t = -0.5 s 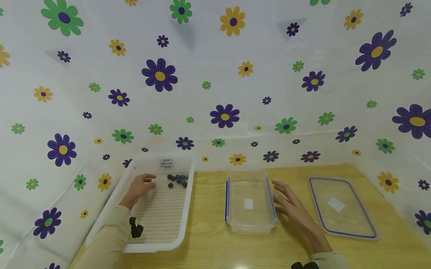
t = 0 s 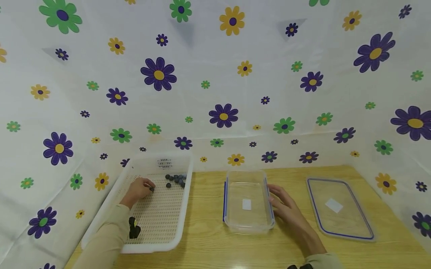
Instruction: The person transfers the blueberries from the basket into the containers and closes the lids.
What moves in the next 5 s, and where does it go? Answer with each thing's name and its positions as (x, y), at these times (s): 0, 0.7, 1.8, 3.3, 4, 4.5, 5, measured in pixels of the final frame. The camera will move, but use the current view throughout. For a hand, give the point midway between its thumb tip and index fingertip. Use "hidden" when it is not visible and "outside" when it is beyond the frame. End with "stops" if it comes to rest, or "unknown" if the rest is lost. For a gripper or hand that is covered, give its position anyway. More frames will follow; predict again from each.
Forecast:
blueberry: (152, 189) (152, 189) (172, 163) (235, 186) (260, 222) stops
left hand: (156, 189) (155, 188) (175, 164) (236, 185) (238, 187) (241, 188) (222, 169)

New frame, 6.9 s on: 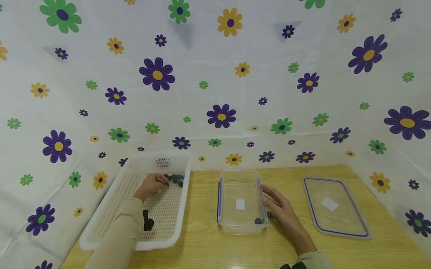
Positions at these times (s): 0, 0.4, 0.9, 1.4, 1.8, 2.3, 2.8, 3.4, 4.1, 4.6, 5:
blueberry: (166, 184) (169, 178) (173, 162) (186, 155) (199, 163) (215, 171) (228, 178) (238, 187) (240, 189) (248, 205) (248, 205)
left hand: (171, 183) (171, 178) (177, 161) (188, 156) (203, 163) (218, 171) (231, 178) (240, 185) (241, 187) (242, 187) (242, 183)

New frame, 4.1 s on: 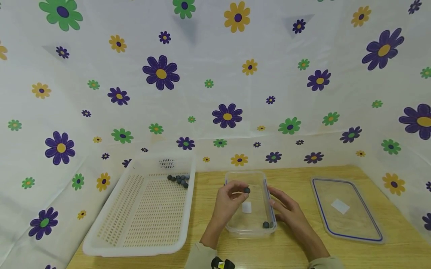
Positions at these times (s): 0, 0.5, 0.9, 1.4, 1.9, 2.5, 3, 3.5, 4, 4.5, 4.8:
blueberry: (246, 191) (255, 207) stops
blueberry: (170, 177) (170, 177) (170, 177) (170, 177) (170, 177) (170, 177) (170, 178) (171, 179) (170, 172) (173, 164) (179, 157)
left hand: (248, 189) (249, 189) (250, 186) (219, 163) (186, 154) (172, 164) (172, 175) (173, 178) (172, 170) (175, 162) (181, 157)

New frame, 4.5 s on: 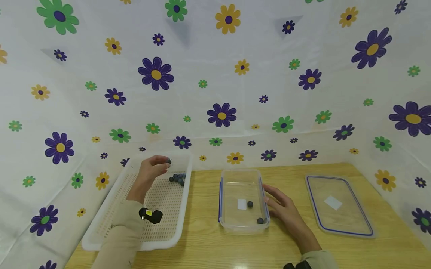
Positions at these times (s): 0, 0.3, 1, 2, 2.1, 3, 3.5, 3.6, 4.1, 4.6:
blueberry: (168, 162) (173, 156) (193, 167) (227, 178) (229, 180) (238, 192) (241, 214) stops
left hand: (171, 161) (177, 155) (196, 167) (231, 179) (233, 180) (240, 188) (240, 188) (238, 185) (217, 164) (184, 151)

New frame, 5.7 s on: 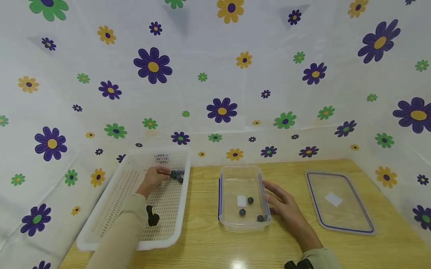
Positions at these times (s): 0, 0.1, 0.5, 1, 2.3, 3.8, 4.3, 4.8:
blueberry: (170, 176) (170, 176) (171, 175) (180, 162) (228, 175) (235, 200) stops
left hand: (173, 174) (173, 175) (173, 173) (183, 160) (229, 174) (238, 183) (218, 164) (180, 152)

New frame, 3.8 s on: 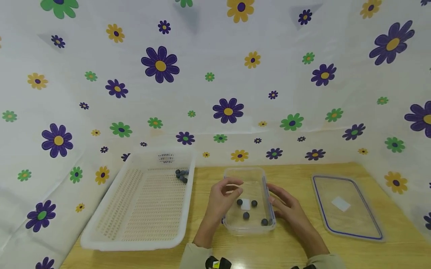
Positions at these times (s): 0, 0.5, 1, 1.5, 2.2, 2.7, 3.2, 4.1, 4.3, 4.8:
blueberry: (178, 172) (178, 172) (178, 172) (178, 172) (180, 172) (180, 174) (180, 174) (178, 168) (177, 161) (181, 151)
left hand: (243, 185) (223, 165) (185, 152) (180, 169) (181, 177) (181, 177) (182, 177) (181, 168) (180, 161) (183, 151)

